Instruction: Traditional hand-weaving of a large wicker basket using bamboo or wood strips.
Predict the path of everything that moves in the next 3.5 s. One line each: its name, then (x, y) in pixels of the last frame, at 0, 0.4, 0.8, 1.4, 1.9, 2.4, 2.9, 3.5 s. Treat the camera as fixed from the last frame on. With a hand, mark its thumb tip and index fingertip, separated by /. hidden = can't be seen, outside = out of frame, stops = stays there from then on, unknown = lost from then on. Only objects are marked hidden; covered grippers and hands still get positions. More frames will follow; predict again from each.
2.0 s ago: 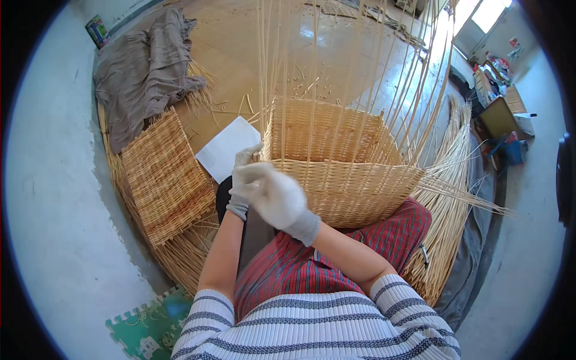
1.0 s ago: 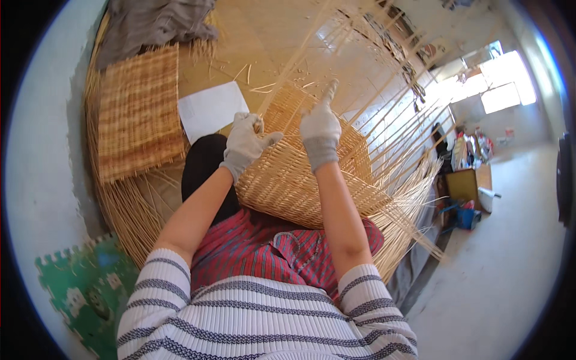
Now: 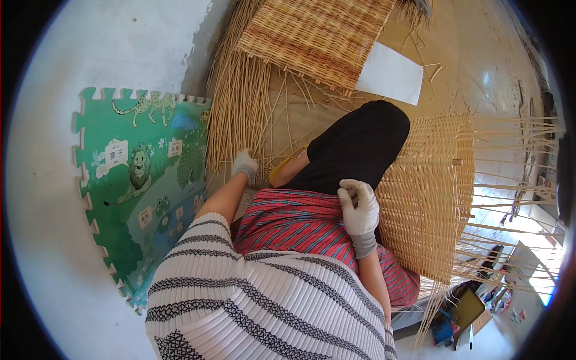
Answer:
long wicker strip: hidden hidden hidden hidden hidden (208, 79) (402, 209) (436, 249)
left hand: (257, 160)/(254, 154) (247, 153)/(247, 140) (229, 115)/(228, 109) (238, 154)/(233, 144) (220, 138)/(216, 128) (210, 112)/(203, 102) (397, 193)/(407, 195) (406, 209)/(416, 200)
right hand: (343, 191)/(345, 184) (342, 190)/(345, 184) (344, 191)/(346, 183) (347, 191)/(347, 185) (347, 192)/(348, 187) (341, 189)/(343, 182) (392, 216)/(408, 196) (443, 259)/(442, 254)

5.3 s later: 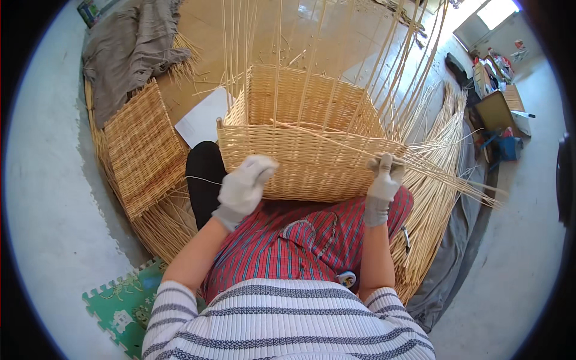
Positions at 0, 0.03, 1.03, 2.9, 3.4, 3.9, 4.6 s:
unfinished wicker basket: (306, 137) (306, 137) (302, 138) (306, 112) (307, 124) stops
tape measure: (347, 280) (347, 280) (347, 280) (343, 280) (354, 189) (342, 111) (307, 171)
left hand: (267, 172)/(274, 163) (275, 165)/(281, 152) (333, 150)/(347, 123) (300, 171)/(314, 137) (323, 104)/(330, 70) (318, 101)/(325, 72) (303, 161)/(301, 157)
right hand: (387, 155)/(387, 156) (386, 153)/(387, 154) (387, 120)/(390, 105) (334, 281)/(336, 266) (347, 172)/(362, 144) (336, 111)/(350, 79) (292, 182)/(299, 149)

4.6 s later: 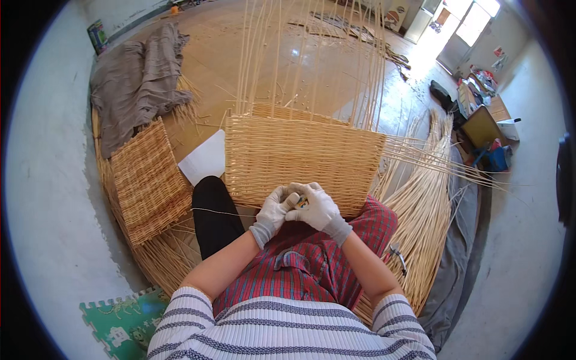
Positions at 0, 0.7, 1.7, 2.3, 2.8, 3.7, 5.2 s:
unfinished wicker basket: (301, 157) (301, 157) (301, 157) (301, 157) (298, 161) (312, 150) (322, 154)
tape measure: (300, 202) (413, 137) (396, 142) (321, 215) (298, 230) (313, 221) (337, 279)
left hand: (297, 195)/(295, 192) (213, 111)/(212, 109) (206, 115)/(205, 114) (350, 132)/(359, 122) (362, 154)/(370, 141) (260, 165)/(252, 143) (355, 111)/(355, 96)
right hand: (287, 213)/(293, 185) (402, 142)/(408, 134) (389, 142)/(393, 142) (309, 220)/(308, 223) (292, 213)/(288, 217) (316, 200)/(311, 203) (355, 135)/(365, 138)

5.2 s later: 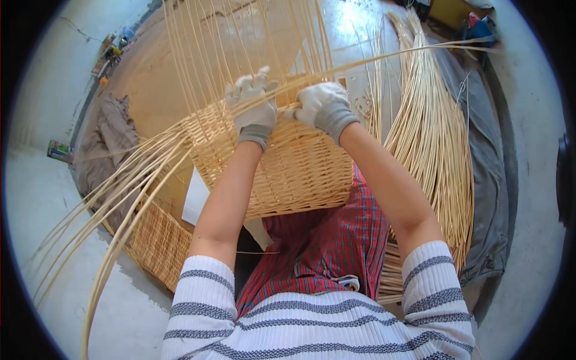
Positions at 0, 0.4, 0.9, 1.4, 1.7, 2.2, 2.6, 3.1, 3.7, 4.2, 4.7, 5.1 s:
unfinished wicker basket: (275, 148) (276, 150) (272, 161) (273, 160) (272, 164) (269, 160) (269, 160) (278, 160) (277, 157) (279, 160) stops
long wicker strip: hidden hidden hidden hidden (210, 272) (153, 272) (341, 141) hidden hidden hidden hidden hidden
long wicker strip: hidden hidden hidden hidden hidden hidden hidden hidden hidden hidden (369, 128) (388, 113)
left hand: (274, 87)/(265, 70) (277, 80)/(263, 59) (269, 217)/(270, 195) (211, 186)/(197, 178) (202, 203)/(189, 187) (171, 214)/(152, 203) (241, 193)/(216, 173) (242, 169)/(199, 150) (235, 168)/(228, 142) (233, 163)/(234, 149) (240, 166)/(241, 157) (235, 153)/(238, 160)
right hand: (290, 114)/(306, 107) (291, 109)/(310, 104) (292, 153)/(307, 133) (302, 162)/(311, 134) (202, 266)/(177, 255) (217, 184)/(209, 170) (308, 146)/(311, 144) (184, 113)/(175, 98) (279, 158)/(280, 150) (264, 171)/(259, 142) (287, 149)/(287, 140) (295, 145)/(295, 142)

